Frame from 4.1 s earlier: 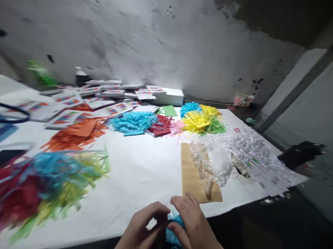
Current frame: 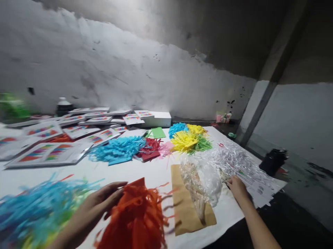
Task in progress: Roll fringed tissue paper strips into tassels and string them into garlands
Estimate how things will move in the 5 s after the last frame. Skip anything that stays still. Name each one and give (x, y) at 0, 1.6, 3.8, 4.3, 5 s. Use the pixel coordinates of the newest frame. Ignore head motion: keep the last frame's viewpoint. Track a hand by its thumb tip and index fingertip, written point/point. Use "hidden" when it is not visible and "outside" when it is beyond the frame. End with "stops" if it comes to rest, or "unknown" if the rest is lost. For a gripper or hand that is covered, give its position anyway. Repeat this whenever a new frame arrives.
stack of orange fringed tissue paper: (136, 216) (156, 221) (132, 218) (43, 164) (45, 177)
left hand: (125, 191)/(127, 187) (131, 244)/(139, 227) (87, 221)/(90, 221) (7, 144)/(6, 140) (132, 245)/(132, 242)
right hand: (225, 178)/(228, 181) (132, 242)/(139, 246) unknown

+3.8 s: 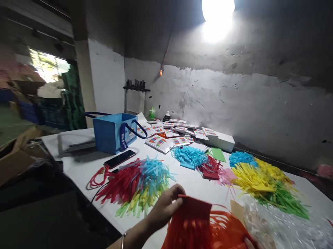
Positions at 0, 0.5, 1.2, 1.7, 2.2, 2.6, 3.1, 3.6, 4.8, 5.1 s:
stack of orange fringed tissue paper: (191, 221) (159, 145) (158, 153) stops
orange fringed tissue strip: hidden hidden outside outside outside (193, 241) (196, 244) (195, 245) (192, 247) (190, 243)
left hand: (183, 198)/(184, 199) (161, 131)/(160, 129) outside/(210, 248) (217, 221)/(218, 245) outside (174, 220)/(182, 207) outside outside (184, 227)/(182, 236) (184, 223)/(183, 228)

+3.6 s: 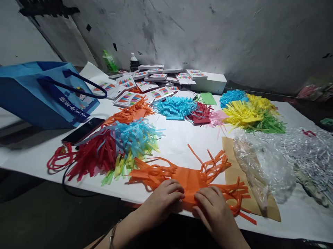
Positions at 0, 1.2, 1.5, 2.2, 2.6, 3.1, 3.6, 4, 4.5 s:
orange fringed tissue strip: (188, 184) (186, 184) (185, 182) (180, 186) (186, 188) (186, 187) (186, 189) (186, 191) (186, 192)
left hand: (180, 199)/(186, 201) (177, 173)/(176, 179) (177, 169)/(176, 173) (157, 175)/(159, 177) (183, 188)/(183, 191) (177, 176)/(176, 181) (184, 179)/(183, 181) (181, 189)/(180, 191) (183, 187)/(180, 187)
right hand: (199, 202)/(194, 199) (198, 174)/(196, 178) (193, 184)/(188, 185) (197, 190)/(189, 187) (197, 195)/(188, 190) (198, 178)/(197, 184) (190, 185)/(188, 186) (198, 197)/(191, 194) (193, 189)/(190, 194)

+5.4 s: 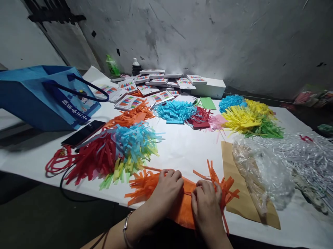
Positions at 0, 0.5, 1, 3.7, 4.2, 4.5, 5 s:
orange fringed tissue strip: (187, 197) (187, 191) (291, 231) (282, 245) (228, 246) (222, 244) (216, 241)
left hand: (180, 185)/(180, 188) (186, 190)/(188, 196) (179, 173)/(179, 180) (286, 224)/(273, 220) (239, 231)/(232, 227) (221, 233)/(226, 235) (219, 232)/(220, 230)
right hand: (197, 191)/(192, 194) (194, 185)/(189, 189) (329, 241)/(318, 226) (306, 243)/(301, 243) (240, 235)/(235, 241) (235, 237)/(231, 244) (227, 232)/(222, 238)

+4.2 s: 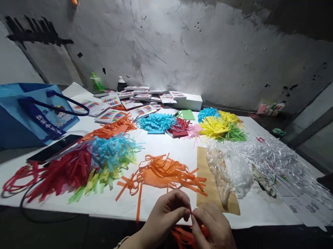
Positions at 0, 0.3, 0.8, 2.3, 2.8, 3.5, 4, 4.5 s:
orange fringed tissue strip: (187, 232) (185, 232) (180, 232) (85, 157) (91, 151) stops
orange fringed tissue strip: (161, 174) (161, 174) (161, 174) (161, 174) (163, 181) (161, 183) (159, 196) (165, 194)
left hand: (191, 211)/(187, 210) (179, 219)/(182, 218) (179, 218)/(179, 216) (76, 126)/(85, 122) (154, 181)/(155, 170) (150, 201)/(156, 195) (151, 210)/(158, 203) (156, 190)/(154, 197)
right hand: (195, 217)/(190, 222) (190, 219)/(186, 225) (186, 218)/(182, 224) (154, 193)/(153, 184) (160, 205)/(157, 198) (219, 195)/(217, 187) (170, 209)/(162, 200) (175, 194)/(176, 192)

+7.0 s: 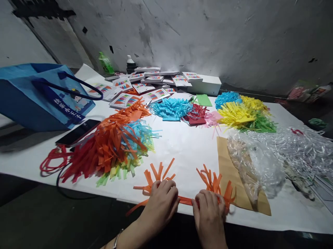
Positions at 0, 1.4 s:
orange fringed tissue strip: (186, 201) (199, 230)
left hand: (175, 195)/(177, 199) (198, 237)/(195, 239)
right hand: (197, 200)/(194, 200) (207, 240)/(198, 237)

